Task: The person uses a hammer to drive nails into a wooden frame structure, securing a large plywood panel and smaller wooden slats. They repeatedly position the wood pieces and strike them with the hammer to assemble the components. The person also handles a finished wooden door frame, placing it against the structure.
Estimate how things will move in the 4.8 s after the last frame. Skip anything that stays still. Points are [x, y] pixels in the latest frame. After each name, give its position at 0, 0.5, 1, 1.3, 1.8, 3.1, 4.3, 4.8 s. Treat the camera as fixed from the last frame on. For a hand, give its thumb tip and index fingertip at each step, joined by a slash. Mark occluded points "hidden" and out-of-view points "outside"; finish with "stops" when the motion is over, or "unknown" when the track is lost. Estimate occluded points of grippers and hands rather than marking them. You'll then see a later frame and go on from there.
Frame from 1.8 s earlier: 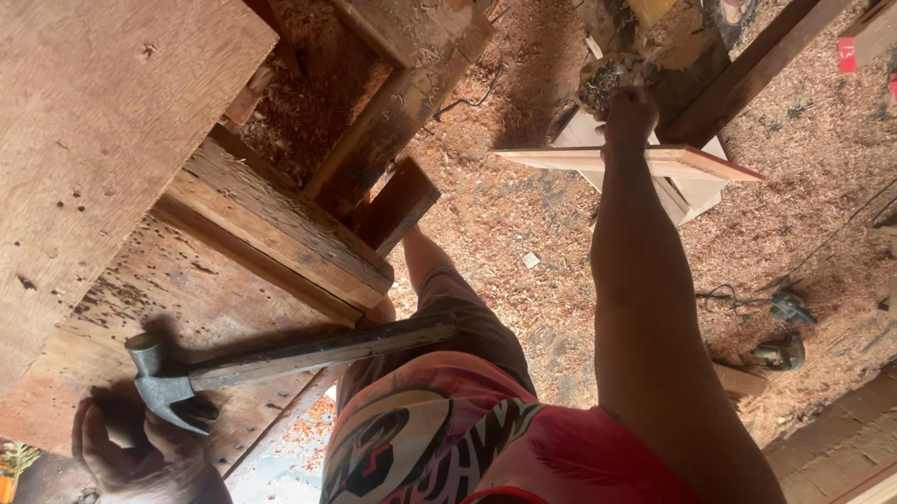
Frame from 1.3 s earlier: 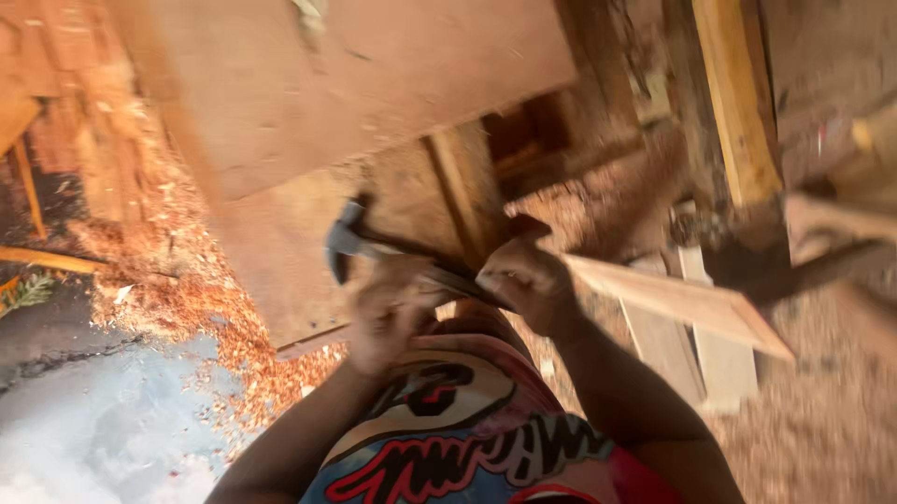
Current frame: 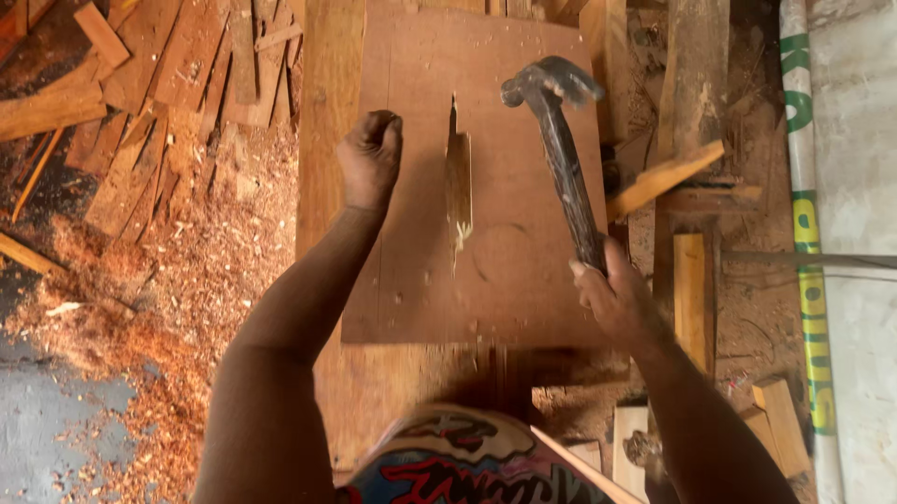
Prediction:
claw hammer: [563, 161] [508, 29] [518, 45] [511, 50] [544, 35] [536, 39] [472, 433] [534, 496]
left hand: [396, 119]/[398, 119] [455, 14]/[458, 16] [458, 23]/[460, 23] [452, 24]/[460, 21] [454, 25]/[450, 28] [394, 52]/[395, 28] outside [349, 361]/[321, 324]
right hand: [576, 269]/[577, 251] [520, 93]/[538, 59] [525, 92]/[547, 62] [521, 92]/[541, 52] [542, 69]/[568, 30] [544, 66]/[557, 33] [492, 492]/[509, 481] [514, 501]/[533, 498]

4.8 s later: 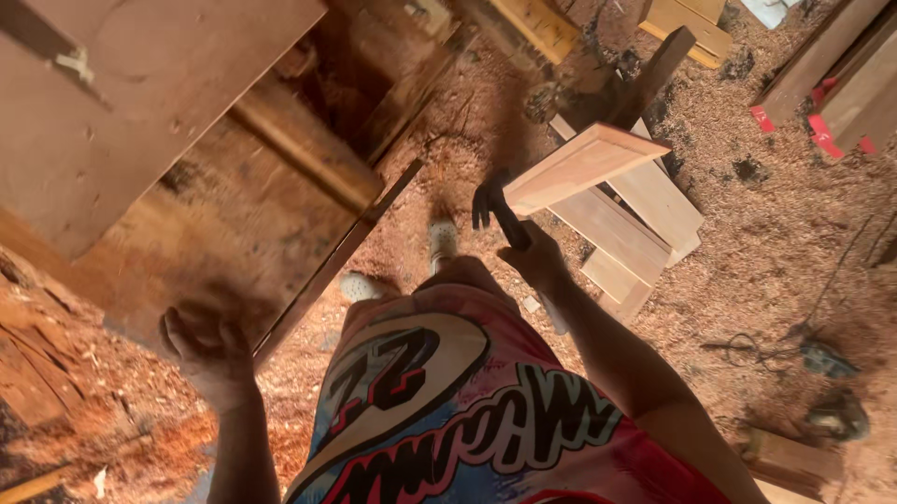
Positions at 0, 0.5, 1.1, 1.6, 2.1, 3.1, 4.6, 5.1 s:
claw hammer: [514, 234] [568, 213] [468, 202] [532, 243] [551, 257] [467, 173] [348, 150] [348, 150]
large plywood panel with slot: [119, 91] [119, 91] [119, 91] [119, 91] [119, 91] [119, 91] outside outside
left hand: [226, 310]/[166, 310] [214, 323]/[153, 335] [224, 331]/[168, 339] [222, 320]/[164, 326] [228, 314]/[177, 322] [245, 316]/[191, 324] [102, 285]/[52, 266] [81, 260]/[42, 241]
right hand: [500, 254]/[514, 236] [555, 202]/[572, 198] [451, 211]/[452, 204] [522, 228]/[524, 207] [531, 227]/[534, 215] [446, 181]/[448, 169] outside outside

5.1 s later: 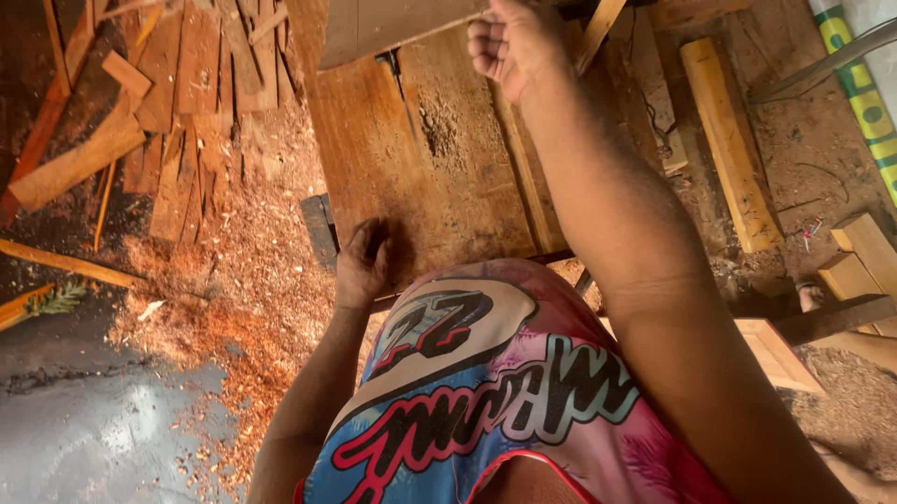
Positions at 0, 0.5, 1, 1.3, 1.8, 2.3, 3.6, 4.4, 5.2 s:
large plywood panel with slot: [399, 21] outside outside outside outside outside outside outside [468, 2]
left hand: [385, 243]/[377, 221] [394, 256]/[382, 230] [399, 261]/[386, 236] [391, 258]/[378, 231] [390, 264]/[380, 237] [387, 267]/[376, 240] [387, 271]/[373, 243] [386, 270]/[373, 244] [345, 210]/[344, 207]
right hand: outside/[484, 21] outside/[499, 13] [498, 5]/[491, 28] outside/[501, 27] [502, 12]/[499, 38] [492, 12]/[493, 37] [494, 17]/[492, 40] [492, 20]/[491, 45] [483, 51]/[483, 71]

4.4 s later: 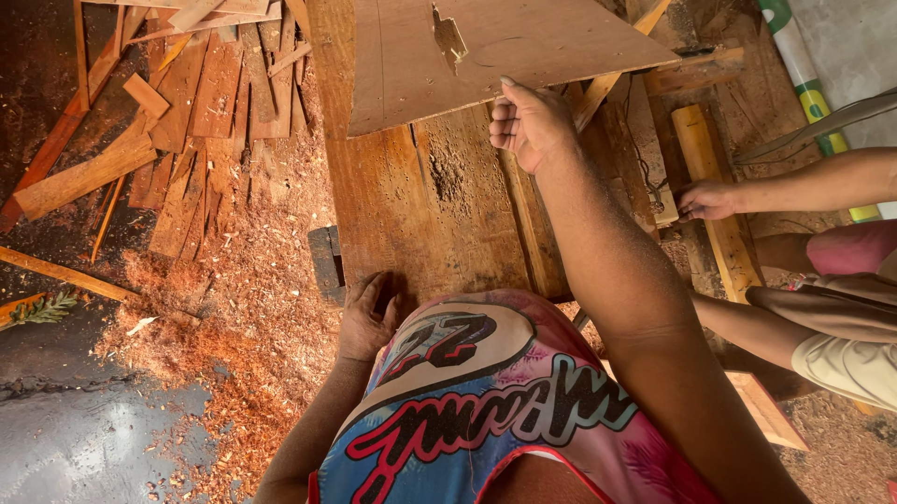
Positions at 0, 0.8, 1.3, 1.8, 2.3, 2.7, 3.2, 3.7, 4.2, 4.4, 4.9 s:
large plywood panel with slot: [484, 49] [485, 61] [479, 75] [487, 107] [494, 131] [504, 143] [506, 147] [523, 151] stops
left hand: [396, 298]/[384, 272] [363, 239]/[360, 236] [353, 158]/[363, 174] [367, 197]/[372, 209] [374, 221]/[379, 234] [378, 231]/[384, 243] [370, 234]/[377, 246] [368, 235]/[376, 240] [369, 237]/[377, 241] [369, 239]/[376, 246] [367, 245]/[375, 252]
right hand: [505, 78]/[503, 99] [496, 104]/[495, 120] [488, 127]/[486, 140] [488, 169]/[480, 170] [490, 201]/[482, 203] [489, 216]/[482, 222] [481, 224]/[472, 225] [477, 227]/[469, 228] [474, 231]/[466, 233] [473, 233]/[465, 236] [471, 244]/[468, 260]

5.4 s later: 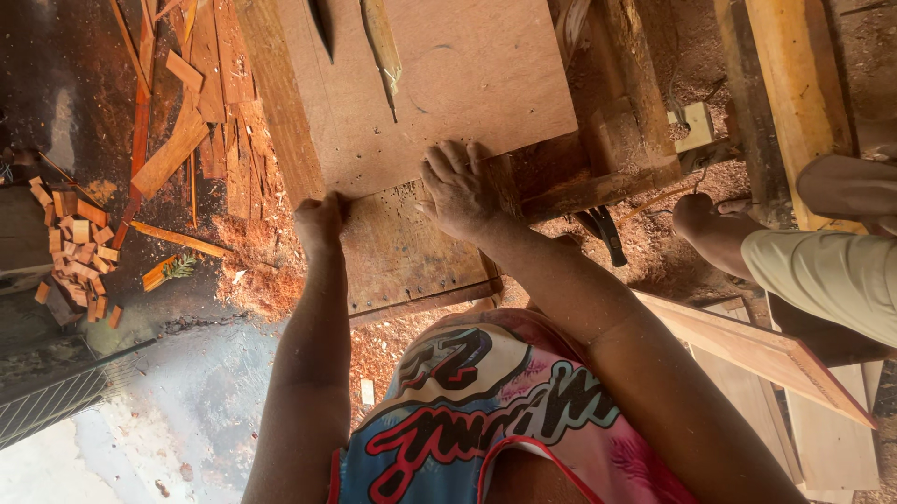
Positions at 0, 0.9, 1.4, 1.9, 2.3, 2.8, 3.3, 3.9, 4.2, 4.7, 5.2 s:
claw hammer: [604, 232] [604, 232] [604, 232] [604, 232] [604, 232] [604, 232] [604, 232] [629, 297] [572, 363] [454, 344] [335, 185]
large plywood panel with slot: [428, 80] [325, 55] stops
left hand: [329, 199]/[329, 208] [390, 178]/[336, 178] [393, 178]/[340, 172] [392, 191]/[340, 181] [374, 229]/[325, 213] [366, 240]/[319, 227] [378, 237]/[333, 223] [416, 221]/[365, 199] [558, 355]/[569, 301] [433, 330]/[436, 303] [282, 266]/[293, 232]
right hand: [420, 209]/[425, 160] [482, 250]/[484, 219] [534, 281]/[536, 256] [587, 252]/[585, 246] [693, 137]/[694, 133] [698, 134]/[702, 137] [639, 260]/[654, 250] [648, 297]/[661, 295] [639, 342]/[658, 315] [526, 340]/[540, 282] [418, 244]/[431, 200]

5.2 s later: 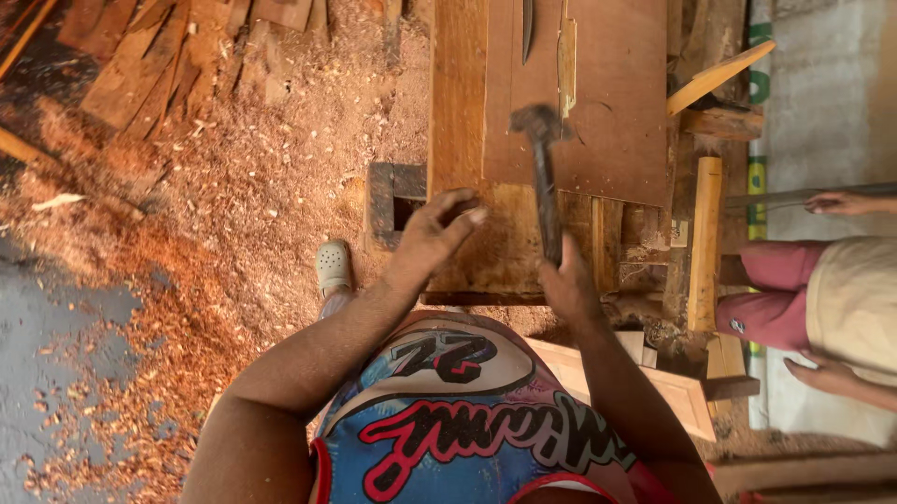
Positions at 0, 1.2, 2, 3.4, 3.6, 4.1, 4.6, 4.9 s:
claw hammer: [545, 189] [543, 164] [545, 173] [615, 352] [611, 313] [566, 293] stops
finished wooden door frame: [645, 388] [645, 388] [645, 388] [645, 388] [645, 388] [645, 388] [584, 409] [586, 452]
left hand: [475, 217]/[471, 196] [283, 261]/[271, 264] [290, 240]/[277, 236] [512, 242]/[510, 210] [523, 264]/[528, 221] [513, 273]/[510, 222] [501, 266]/[504, 215] [517, 267]/[517, 218]
right hand: [545, 263]/[558, 238] [531, 205]/[534, 217] [528, 213]/[531, 219] [605, 344]/[617, 338] [597, 315]/[602, 315] [589, 334]/[603, 330] [611, 434]/[615, 434] [626, 473]/[632, 472]

